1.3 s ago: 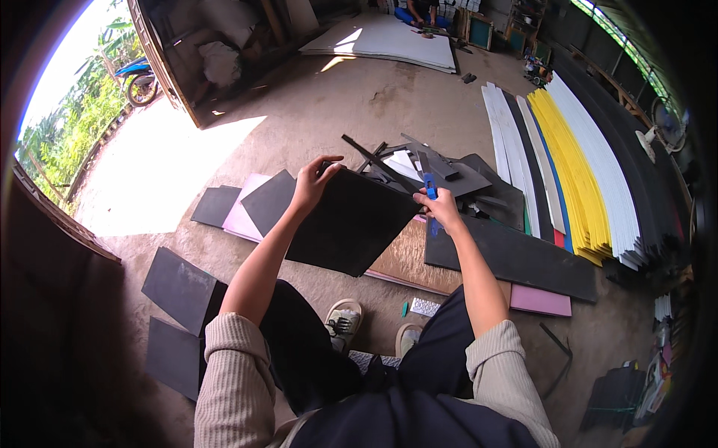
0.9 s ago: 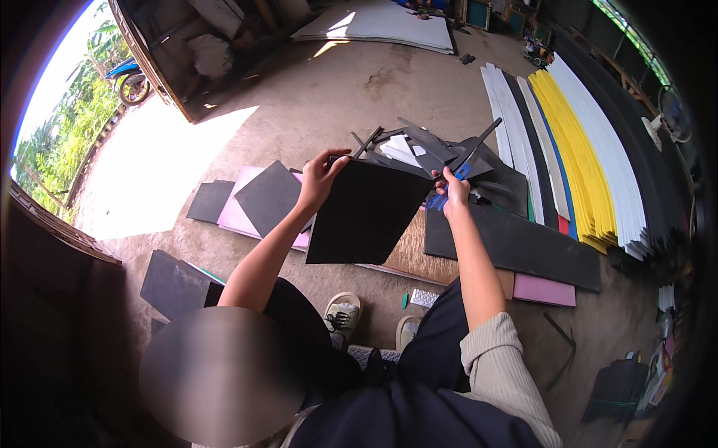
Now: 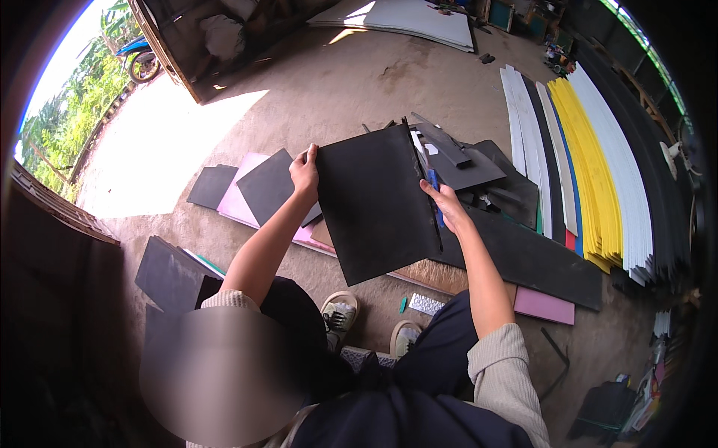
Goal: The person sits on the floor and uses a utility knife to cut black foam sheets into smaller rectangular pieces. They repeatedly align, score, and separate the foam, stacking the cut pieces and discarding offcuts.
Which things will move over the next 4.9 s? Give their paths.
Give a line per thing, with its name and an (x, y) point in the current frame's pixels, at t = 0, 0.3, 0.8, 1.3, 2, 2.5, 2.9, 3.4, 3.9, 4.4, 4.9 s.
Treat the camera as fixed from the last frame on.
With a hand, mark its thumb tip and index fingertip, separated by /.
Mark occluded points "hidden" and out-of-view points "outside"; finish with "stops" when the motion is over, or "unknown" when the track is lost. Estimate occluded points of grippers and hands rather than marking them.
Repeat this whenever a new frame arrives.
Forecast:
wide black foam sheet: (376, 202) (396, 203) (400, 215) (386, 196) stops
narrow black foam rectangle: (312, 213) (312, 213) (321, 183) (303, 194) (362, 203) (350, 212) (350, 213) (351, 213) (358, 214) (352, 213) (352, 215)
blue utility knife: (435, 193) (451, 191) (448, 218) (407, 214) (411, 226) stops
thin black foam strip: (421, 174) (441, 175) (446, 196) (414, 176) stops
left hand: (313, 145)/(316, 151) (314, 174)/(305, 184) (297, 204)/(297, 218) (291, 226)/(298, 229) (316, 241)/(319, 235) (337, 243)/(330, 221) stops
right hand: (422, 182)/(422, 190) (433, 191)/(440, 195) (436, 212)/(442, 218) (405, 220)/(415, 216) (390, 216)/(395, 204) (379, 232)/(391, 217) stops

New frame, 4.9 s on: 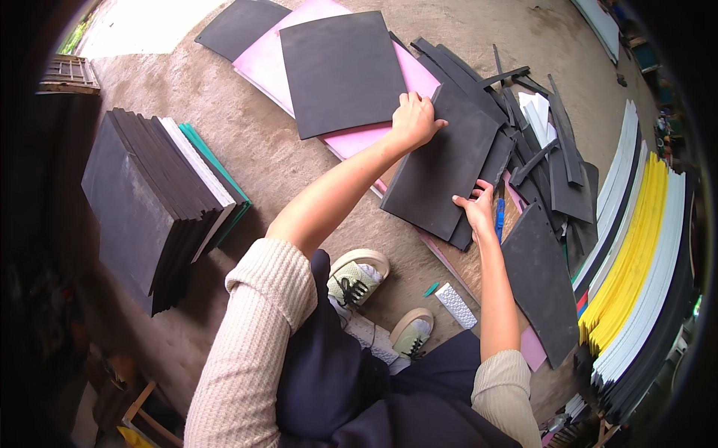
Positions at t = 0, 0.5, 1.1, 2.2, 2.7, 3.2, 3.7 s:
left hand: (441, 127)/(423, 100) (434, 124)/(467, 77) (399, 218)/(423, 177) (382, 216)/(405, 189) (383, 215)/(405, 188) (397, 200)/(409, 177) (430, 148)/(427, 120)

